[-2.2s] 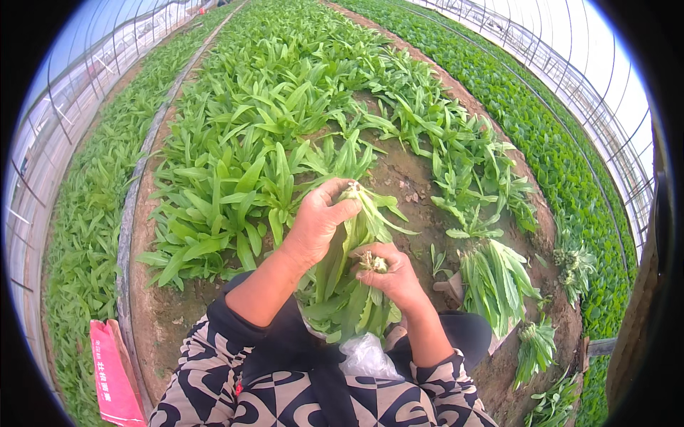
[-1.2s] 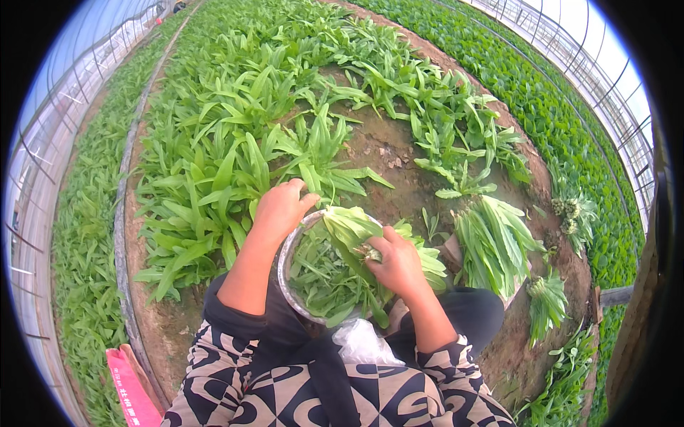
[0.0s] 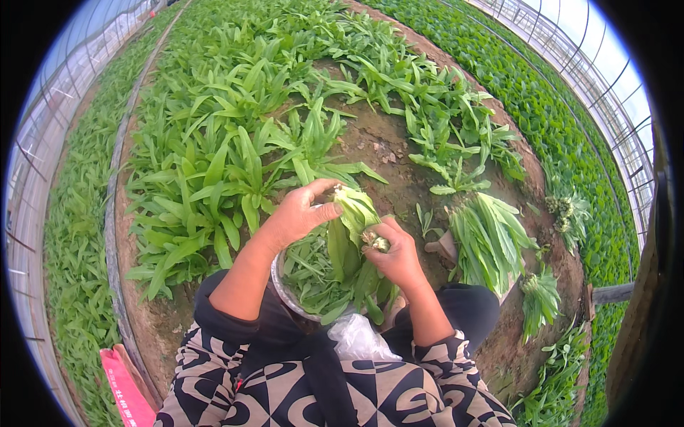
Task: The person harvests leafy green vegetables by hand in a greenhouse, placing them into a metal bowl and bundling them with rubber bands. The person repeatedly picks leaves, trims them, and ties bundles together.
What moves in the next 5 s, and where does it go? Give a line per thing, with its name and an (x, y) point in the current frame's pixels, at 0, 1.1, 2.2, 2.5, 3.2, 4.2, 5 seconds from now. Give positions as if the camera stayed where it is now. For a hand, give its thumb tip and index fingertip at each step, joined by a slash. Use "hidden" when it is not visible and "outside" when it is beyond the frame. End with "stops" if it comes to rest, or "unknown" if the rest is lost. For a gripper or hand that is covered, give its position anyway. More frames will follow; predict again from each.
bunch of lettuce: (374, 272) (367, 271) (385, 287) (386, 277) (350, 255) (350, 245) (351, 260)
lettuce plant: (351, 226) (346, 266) hidden hidden hidden hidden hidden
lettuce plant: (254, 184) (254, 184) (254, 184) (254, 184) (252, 185) (234, 190) (292, 183)
left hand: (339, 201)/(338, 183) (373, 229)/(379, 209) (406, 271)/(398, 247) (336, 262)/(328, 246) (299, 211)/(297, 209) (265, 215)/(264, 211) (292, 162)/(296, 153)
right hand: (367, 252)/(367, 234) (371, 235)/(371, 213) (418, 255)/(385, 226) (410, 246)/(396, 225) (352, 247)/(358, 237) (355, 244)/(357, 233) (354, 257)/(356, 233)

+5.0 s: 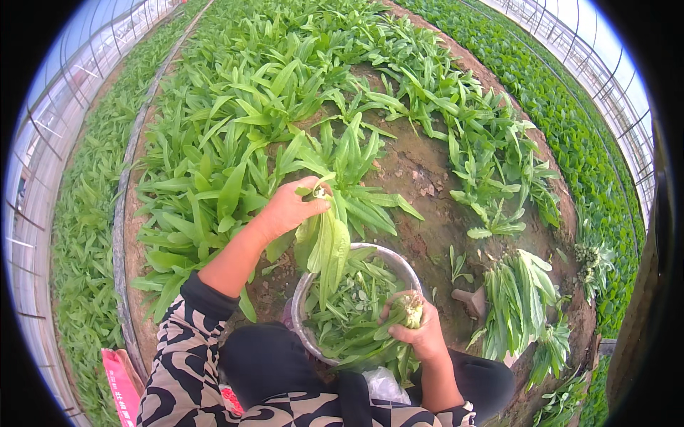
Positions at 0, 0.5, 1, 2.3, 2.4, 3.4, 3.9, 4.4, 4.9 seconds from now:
bunch of lettuce: (383, 333) (410, 371) (433, 357) (437, 355) (437, 354) (419, 361) (406, 361) (416, 367) (476, 320)
lettuce plant: (324, 235) (397, 358) (428, 340) (388, 323) (375, 318) (387, 356) (388, 377) hidden hidden
left hand: (325, 206)/(331, 193) (417, 295)/(426, 291) (389, 300)/(383, 271) (385, 290)/(386, 268) (380, 284)/(377, 265) (410, 302)/(416, 280) (425, 323)/(443, 306) (432, 326)/(450, 304) (298, 244)/(298, 235)
right hand: (387, 331)/(392, 302) (404, 364)/(411, 320) (424, 342)/(444, 323) (430, 336)/(451, 321) (431, 334)/(451, 318) (423, 355)/(439, 305) (419, 351)/(443, 294) (422, 360)/(439, 299) (486, 317)/(507, 273)

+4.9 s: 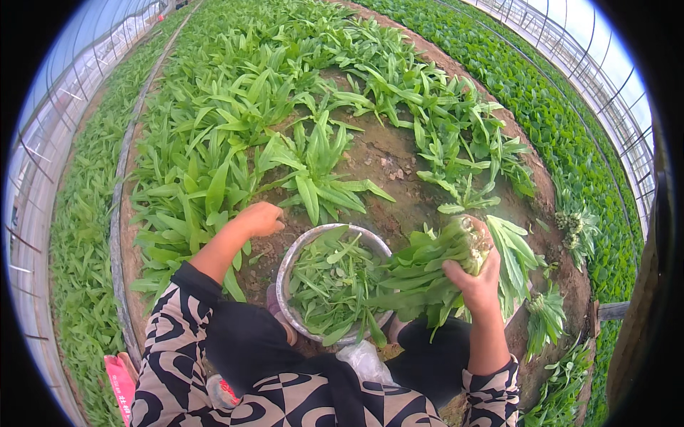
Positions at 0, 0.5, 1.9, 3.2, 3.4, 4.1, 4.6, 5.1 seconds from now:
bunch of lettuce: (436, 267) (440, 253) (432, 257) (382, 321) (387, 319) (395, 312) (398, 313) (397, 307)
lettuce plant: (314, 176) (318, 180) (294, 203) (353, 285) (362, 273) (394, 261) (403, 263) (395, 264)
single lettuce leaf: hidden hidden hidden (428, 200) (366, 116) (298, 199) stops
left hand: (280, 228)/(279, 221) (334, 224)/(334, 219) (322, 210)/(318, 204) (388, 218)/(395, 203) (330, 164)/(335, 149) (389, 247)/(381, 226) (370, 239)/(367, 229) (321, 199)/(322, 190)
right hand: (445, 262)/(459, 221) (453, 256)/(469, 232) (442, 268)/(452, 239) (369, 311)/(380, 270) (376, 311)/(390, 269) (387, 304)/(402, 266) (391, 301)/(406, 273) (391, 305)/(407, 283)

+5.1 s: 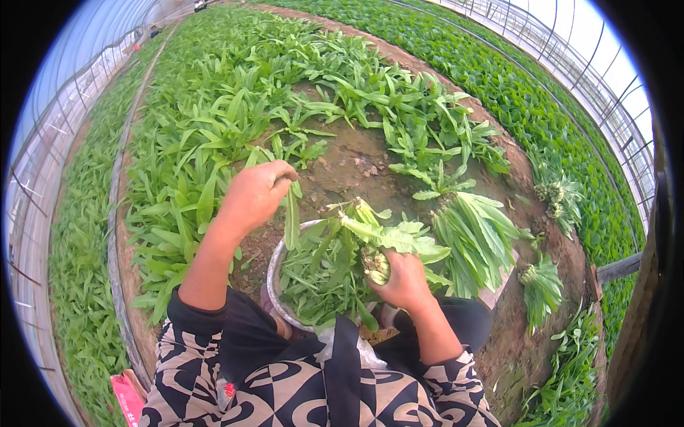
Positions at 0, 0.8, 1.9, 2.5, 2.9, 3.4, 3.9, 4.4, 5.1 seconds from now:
bunch of lettuce: (374, 280) (372, 293) (396, 270) (398, 272) (396, 269) (391, 272) (397, 276) (404, 275) (428, 263)
lettuce plant: (361, 235) (346, 251) hidden hidden hidden hidden hidden hidden hidden
left hand: (288, 184)/(289, 177) (342, 243)/(365, 206) (408, 246)/(403, 216) (402, 259)/(389, 239) (390, 247)/(382, 241) (393, 244)/(392, 219) (403, 235)/(405, 214) (407, 286)/(400, 213) (432, 270)/(424, 190)
right hand: (368, 278)/(380, 257) (366, 292)/(365, 255) (386, 252)/(405, 214) (396, 244)/(414, 217) (390, 248)/(416, 218) (391, 251)/(411, 219) (401, 253)/(413, 220) (401, 258)/(414, 220) (438, 262)/(434, 208)

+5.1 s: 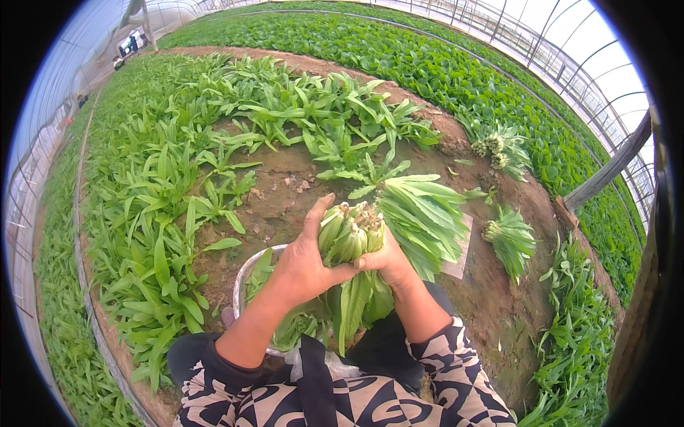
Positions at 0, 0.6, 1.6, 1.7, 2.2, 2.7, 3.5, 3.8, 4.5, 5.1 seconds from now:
bunch of lettuce: (353, 267) (467, 196) (411, 216) (406, 218) (394, 222) hidden hidden hidden hidden hidden
pile of harvested lettuce: (421, 219) (421, 219) (421, 219) (421, 219) (421, 219) (393, 204) (392, 209) (393, 211) stops
left hand: (360, 271)/(328, 198) (347, 247)/(339, 216) (380, 248)/(374, 248) (376, 247)/(371, 247) (351, 229)/(347, 226) (376, 219)/(375, 204) (378, 222)/(375, 206) (378, 221)/(375, 206) (365, 213)/(363, 202) (375, 209)/(373, 215)
right hand: (357, 265)/(345, 211) (434, 196)/(440, 176) (385, 233)/(399, 199) (376, 235)/(391, 200) (363, 233)/(381, 200) (387, 181)/(388, 167) (384, 192)/(390, 193) (379, 203)/(383, 192) (379, 232)/(381, 189) (384, 212)/(383, 188)

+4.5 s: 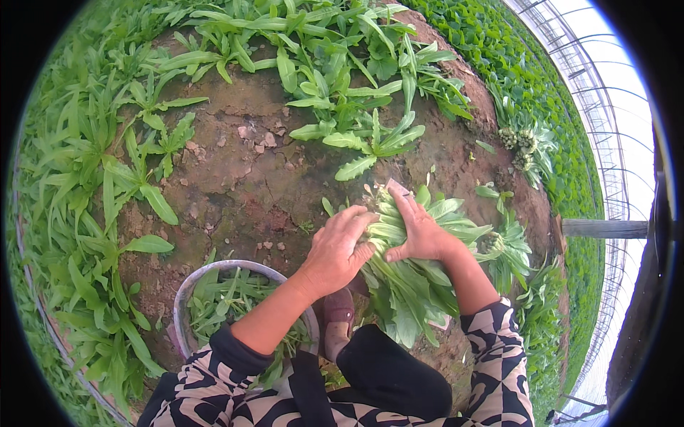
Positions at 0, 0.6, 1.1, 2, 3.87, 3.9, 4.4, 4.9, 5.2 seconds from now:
pile of harvested lettuce: (411, 254) (402, 247) (393, 246) (396, 244) (392, 239) (393, 240) (393, 236) (406, 256) (425, 272)
left hand: (373, 246)/(371, 220) (388, 235)/(375, 227) (380, 243)/(364, 233) (387, 248)/(362, 229) (362, 249)/(355, 230) (361, 250)/(355, 231) (358, 195)/(368, 196) (335, 243)/(334, 236) (286, 236)/(294, 243)
right hand: (382, 264)/(395, 186) (399, 241)/(396, 181) (390, 252)/(399, 182) (396, 211)/(397, 182) (372, 261)/(382, 191) (370, 260)/(383, 191) (367, 264)/(380, 199) (364, 255)/(376, 192) (359, 246)/(374, 190)

